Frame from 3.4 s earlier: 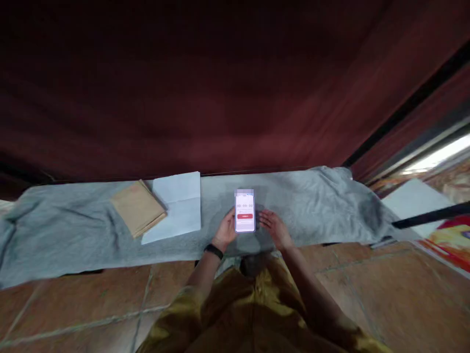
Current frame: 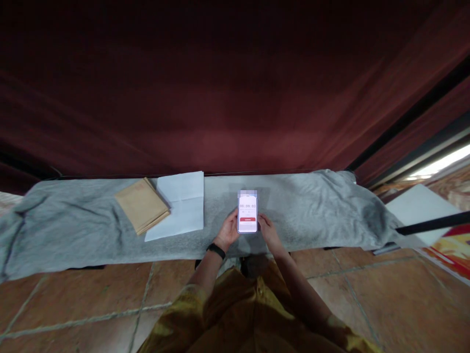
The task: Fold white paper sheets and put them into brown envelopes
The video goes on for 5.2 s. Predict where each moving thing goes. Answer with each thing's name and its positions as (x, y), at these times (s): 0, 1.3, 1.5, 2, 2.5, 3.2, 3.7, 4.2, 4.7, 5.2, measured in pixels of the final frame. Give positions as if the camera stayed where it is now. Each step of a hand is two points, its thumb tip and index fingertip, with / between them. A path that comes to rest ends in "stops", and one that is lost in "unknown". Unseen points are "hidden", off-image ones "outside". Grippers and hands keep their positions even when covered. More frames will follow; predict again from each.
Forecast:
smartphone: (248, 211) (248, 212) (248, 211) (254, 212) (270, 212) (282, 206) (289, 205) (313, 205) stops
white paper sheet: (179, 205) (179, 205) (179, 205) (179, 205) (179, 205) (179, 205) (182, 206) (204, 209) (249, 213) (250, 218)
left hand: (241, 210)/(249, 207) (240, 211)/(247, 208) (240, 211)/(247, 208) (239, 211)/(245, 208) (239, 211)/(246, 208) (210, 228)/(201, 214) (200, 233)/(202, 224) (226, 231)/(230, 226) (267, 248)/(272, 245) (274, 249)/(273, 242)

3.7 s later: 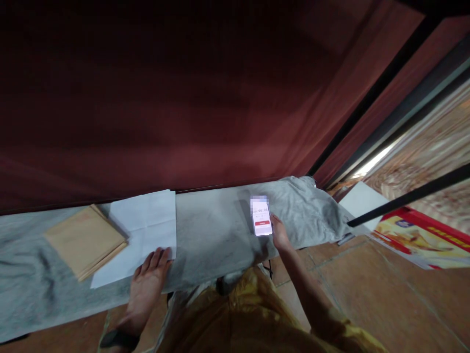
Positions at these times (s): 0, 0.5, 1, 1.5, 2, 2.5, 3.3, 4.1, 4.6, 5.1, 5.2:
smartphone: (261, 216) (282, 213) stops
white paper sheet: (143, 234) (170, 235) (222, 231) (223, 236) (224, 236) (225, 236) (225, 234) (225, 235) (224, 235) (223, 227) (223, 227)
left hand: (167, 264)/(170, 252) (196, 256)/(201, 249) (243, 265)/(247, 260) (249, 264)/(248, 257) (219, 233)/(217, 220) (217, 226)/(213, 213) (213, 229)/(206, 217) (212, 251)/(208, 236) (234, 271)/(233, 249) (232, 263)/(232, 242) (233, 262)/(230, 240)
right hand: (267, 216)/(265, 217) (287, 211)/(287, 216) unknown

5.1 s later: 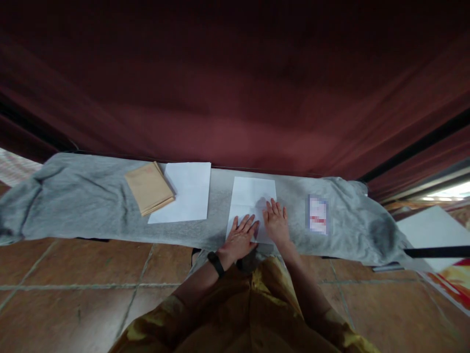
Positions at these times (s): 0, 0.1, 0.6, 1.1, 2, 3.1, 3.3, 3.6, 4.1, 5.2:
left hand: (255, 243)/(259, 223) (257, 242)/(257, 222) (244, 228)/(241, 213) (260, 206)/(258, 194) (241, 193)/(239, 183) (253, 225)/(250, 210) (251, 227)/(252, 212) (254, 228)/(251, 213) (251, 231)/(248, 216) (253, 193)/(255, 184)
right hand: (265, 214)/(266, 204) (261, 215)/(261, 205) (258, 222)/(261, 209) (262, 222)/(266, 210) (260, 193)/(263, 184) (260, 203)/(264, 192) (250, 223)/(250, 211) (261, 228)/(264, 214) (267, 230)/(272, 216) (257, 188)/(255, 183)

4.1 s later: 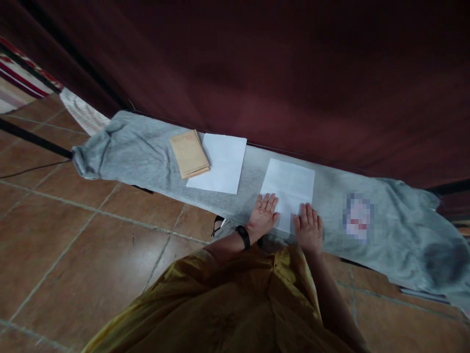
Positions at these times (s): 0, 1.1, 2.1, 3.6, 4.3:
left hand: (278, 214)/(277, 200) (287, 177)/(290, 169) (282, 177)/(282, 167) (269, 213)/(269, 197) (257, 220)/(267, 213)
right hand: (295, 218)/(303, 205) (292, 173)/(290, 168) (304, 181)/(311, 174) (301, 220)/(308, 208) (306, 230)/(306, 216)

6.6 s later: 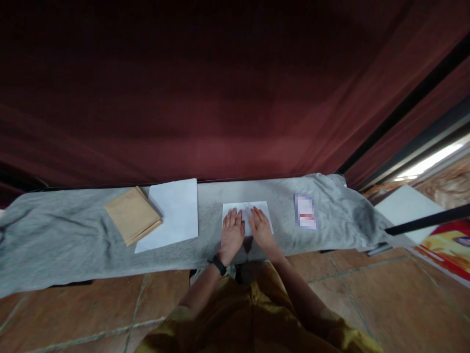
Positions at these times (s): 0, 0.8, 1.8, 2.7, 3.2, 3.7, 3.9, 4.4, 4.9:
left hand: (239, 226)/(240, 213) (247, 216)/(246, 205) (243, 221)/(240, 209) (256, 252)/(253, 235) (256, 252)/(255, 234) (256, 232)/(256, 219) (255, 217)/(253, 206) (254, 239)/(255, 224) (251, 223)/(251, 212)
right hand: (252, 221)/(250, 210) (255, 219)/(256, 207) (260, 217)/(264, 205) (246, 228)/(240, 219) (248, 217)/(244, 207) (259, 235)/(255, 223) (259, 234)/(257, 222) (261, 231)/(260, 220) (255, 219)/(257, 207)

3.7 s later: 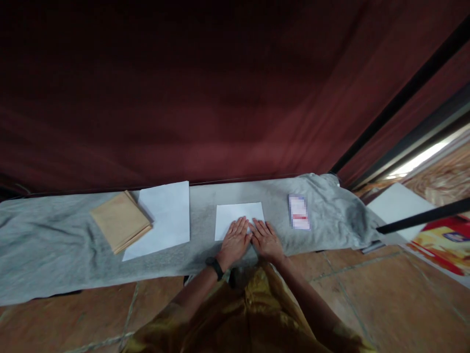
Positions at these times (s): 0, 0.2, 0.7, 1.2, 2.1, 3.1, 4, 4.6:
left hand: (249, 235)/(249, 222) (248, 220)/(247, 208) (248, 242)/(248, 226) (244, 226)/(244, 214) (229, 218)/(224, 207) (245, 219)/(245, 208) (233, 227)/(231, 214) (229, 228)/(222, 215)
right hand: (252, 238)/(249, 226) (252, 237)/(250, 224) (255, 234)/(253, 222) (249, 221)/(251, 210) (251, 220)/(254, 208) (249, 224)/(251, 212) (240, 223)/(241, 212) (254, 225)/(259, 212)

